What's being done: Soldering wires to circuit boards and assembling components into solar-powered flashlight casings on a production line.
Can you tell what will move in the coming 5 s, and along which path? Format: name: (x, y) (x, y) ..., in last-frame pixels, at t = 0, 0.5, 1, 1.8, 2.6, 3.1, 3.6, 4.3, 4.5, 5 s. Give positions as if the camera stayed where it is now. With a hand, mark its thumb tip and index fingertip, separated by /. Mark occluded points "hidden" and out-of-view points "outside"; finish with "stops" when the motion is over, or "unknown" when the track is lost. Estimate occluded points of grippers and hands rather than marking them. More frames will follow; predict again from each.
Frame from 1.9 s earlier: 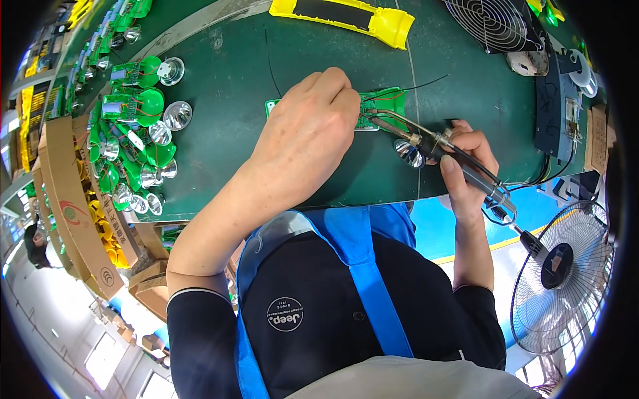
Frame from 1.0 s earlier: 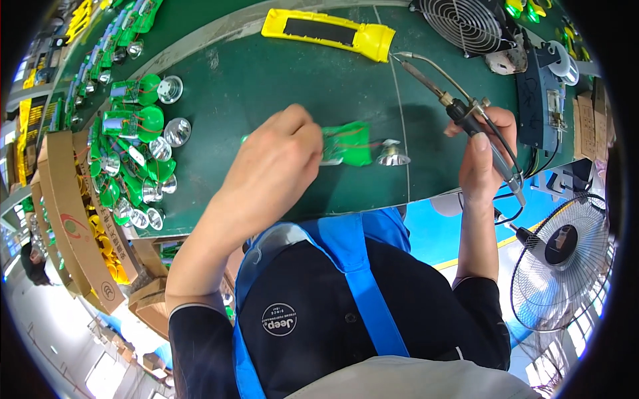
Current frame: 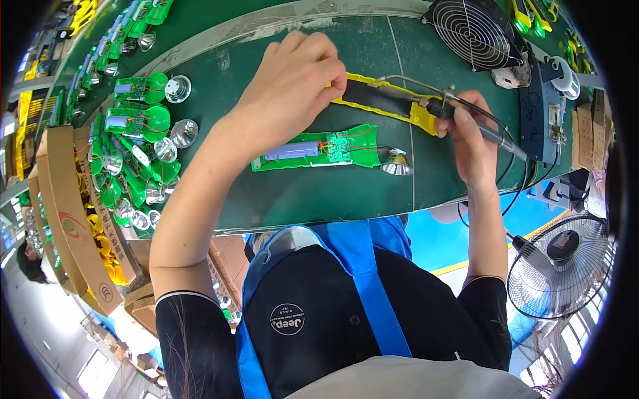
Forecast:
soldering iron with solder feed tube: (449, 113) (429, 112) (431, 115) (441, 111) (430, 85) (466, 119) (454, 121) (469, 120) (471, 120) (485, 122)
yellow casing with solar panel: (377, 99) (375, 98) (374, 100) (380, 100) (367, 105) (367, 116) stops
left hand: (333, 87)/(334, 85) (337, 87)/(333, 86) (337, 88)/(333, 88) (335, 85)/(333, 87) (376, 158)/(381, 147) (371, 121)/(370, 120) (373, 119)/(366, 119) (377, 118)/(365, 120) (369, 121)/(368, 116) (321, 79)/(297, 80)
right hand: (457, 110)/(450, 103) (433, 101)/(430, 101) (434, 106)/(432, 105) (453, 111)/(445, 102) (441, 85)/(433, 73) (480, 110)/(467, 108) (452, 114)/(451, 113) (487, 116)/(474, 113) (488, 117)/(474, 113) (502, 126)/(488, 115)

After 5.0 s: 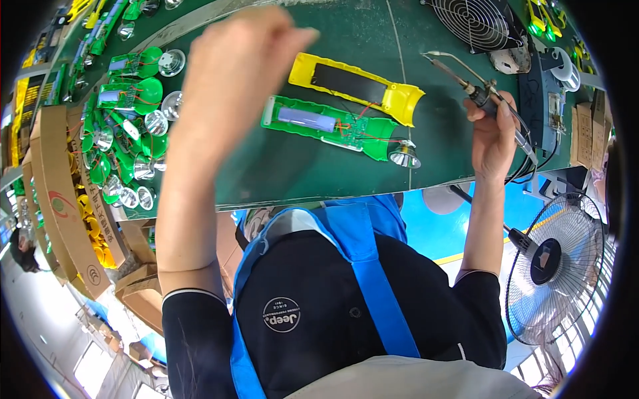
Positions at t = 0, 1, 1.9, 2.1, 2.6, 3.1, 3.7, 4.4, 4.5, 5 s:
soldering iron with solder feed tube: (484, 101) (441, 120) (431, 132) (438, 133) (437, 138) (439, 141) (490, 121) (474, 121) (472, 119) (463, 73)
green flashlight half with circuit board: (329, 126) (329, 126) (329, 126) (329, 126) (329, 126) (329, 126) (336, 125) outside outside hidden
yellow casing with solar panel: (354, 86) (354, 86) (354, 86) (354, 86) (354, 86) (354, 86) (359, 79) outside outside hidden
left hand: (310, 49)/(286, 51) (326, 139)/(336, 133) (333, 137)/(335, 133) (334, 135)/(335, 132) (331, 133)/(333, 130) (334, 135)/(335, 132) (321, 88)/(332, 61) outside outside (43, 235)/(28, 224)
right hand: (502, 104)/(487, 93) (455, 110)/(439, 108) (436, 123)/(434, 121) (453, 123)/(447, 120) (452, 130)/(444, 125) (452, 132)/(446, 129) (514, 126)/(495, 116) (488, 125)/(476, 119) (485, 123)/(474, 116) (485, 90)/(474, 79)

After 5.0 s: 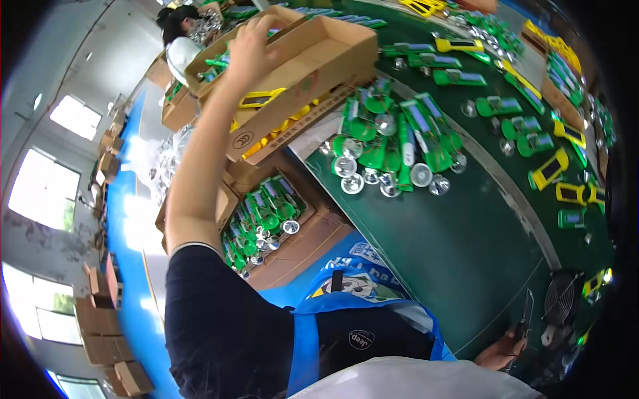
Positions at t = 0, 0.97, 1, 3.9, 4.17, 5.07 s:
soldering iron with solder feed tube: (522, 327) (530, 323) (529, 328) (562, 320) (549, 346) (520, 296)
shallow cardboard box: (300, 82) (300, 82) (300, 82) (287, 277) (314, 273) hidden
yellow casing with solar panel: hidden (287, 91) (291, 88) (508, 261) (508, 261) (500, 276)
stacked yellow casings with solar panels: (258, 100) (289, 78) (294, 74) (533, 262) stops
left hand: (277, 53)/(288, 31) (267, 100)/(287, 71) (273, 98)/(289, 70) (293, 275)/(306, 279) (316, 260)/(311, 256) (551, 177)/(557, 157)
right hand: (521, 345)/(523, 335) (531, 332)/(531, 323) (529, 335)/(530, 326) unknown

